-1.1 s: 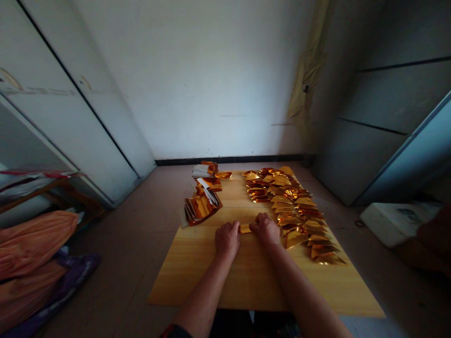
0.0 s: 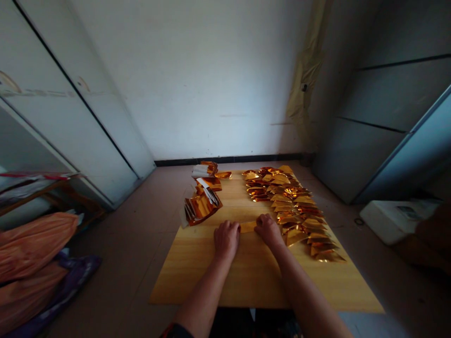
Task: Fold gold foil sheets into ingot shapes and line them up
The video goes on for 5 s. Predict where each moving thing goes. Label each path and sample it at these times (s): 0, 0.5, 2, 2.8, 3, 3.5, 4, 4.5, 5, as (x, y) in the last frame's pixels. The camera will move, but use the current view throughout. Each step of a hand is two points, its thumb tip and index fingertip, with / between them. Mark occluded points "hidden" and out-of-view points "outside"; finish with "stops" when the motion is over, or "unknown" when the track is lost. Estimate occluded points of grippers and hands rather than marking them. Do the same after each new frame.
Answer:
right hand: (260, 226)/(258, 224) (257, 225)/(251, 222) (253, 229)/(250, 231) (253, 224)/(250, 225) (252, 225)/(250, 225) (253, 223)/(252, 224) (255, 223)/(253, 223) (254, 222)/(251, 225) (247, 228)/(252, 224)

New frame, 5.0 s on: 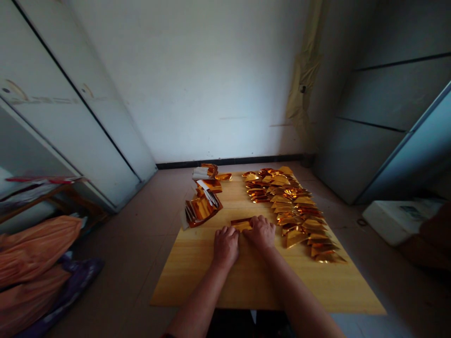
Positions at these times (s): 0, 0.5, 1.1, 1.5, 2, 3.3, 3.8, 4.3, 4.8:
left hand: (235, 237)/(239, 235) (235, 238)/(240, 234) (236, 237)/(240, 234) (235, 238)/(240, 234) (235, 237)/(239, 235) (231, 237)/(236, 220) (231, 237)/(237, 223) (233, 239)/(238, 234) (235, 238)/(239, 233)
right hand: (247, 230)/(252, 226) (261, 227)/(255, 224) (248, 225)/(254, 221) (260, 220)/(258, 222) (250, 227)/(255, 221) (246, 229)/(246, 230) (249, 226)/(247, 227) (253, 230)/(247, 224) (250, 229)/(246, 223)

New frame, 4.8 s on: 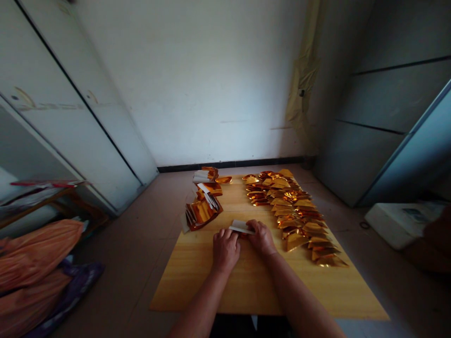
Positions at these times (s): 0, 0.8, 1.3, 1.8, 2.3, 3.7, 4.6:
gold foil sheet with white backing: (241, 228) (241, 230) (241, 232) (241, 232) (242, 233) (241, 238) (245, 242)
right hand: (250, 232)/(246, 226) (250, 235)/(245, 230) (248, 239)/(243, 234) (246, 247)/(245, 243) (246, 243)/(247, 245) (244, 239)/(240, 236) (252, 247)/(249, 240)

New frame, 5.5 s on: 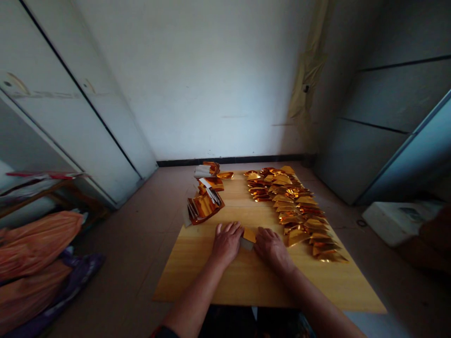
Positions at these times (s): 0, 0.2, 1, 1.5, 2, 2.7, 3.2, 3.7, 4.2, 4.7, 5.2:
gold foil sheet with white backing: (249, 238) (246, 238) (245, 235) (246, 232) (246, 231) (246, 230) stops
right hand: (257, 243)/(255, 240) (254, 239)/(250, 238) (252, 241)/(248, 241) (254, 239)/(248, 234) (255, 237)/(250, 236) (254, 239)/(249, 234) (252, 237)/(250, 234) (250, 237)/(248, 234) (251, 237)/(248, 236) (251, 234)/(250, 237) (251, 232)/(250, 233)

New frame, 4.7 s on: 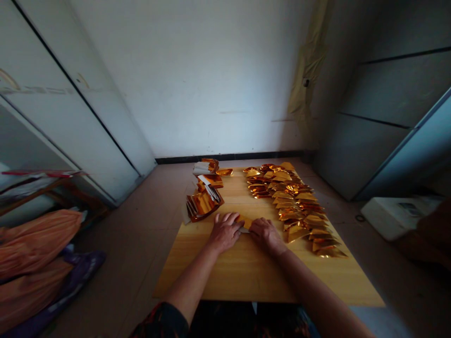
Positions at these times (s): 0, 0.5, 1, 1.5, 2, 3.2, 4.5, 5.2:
left hand: (239, 231)/(245, 223) (239, 235)/(243, 231) (237, 239)/(244, 231) (238, 240)/(246, 234) (239, 240)/(246, 235) (237, 236)/(243, 232) (237, 240)/(240, 236) (238, 236)/(241, 236)

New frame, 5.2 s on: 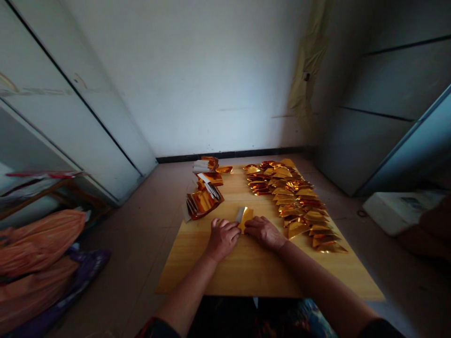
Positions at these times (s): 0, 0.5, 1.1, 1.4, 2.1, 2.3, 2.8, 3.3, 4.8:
right hand: (247, 233)/(243, 234) (247, 232)/(246, 234) (244, 228)/(247, 233) (243, 225)/(245, 228) (249, 227)/(243, 227) (245, 228)/(246, 233) (247, 226)/(244, 228) (243, 224)/(244, 224) (247, 225)/(246, 221)

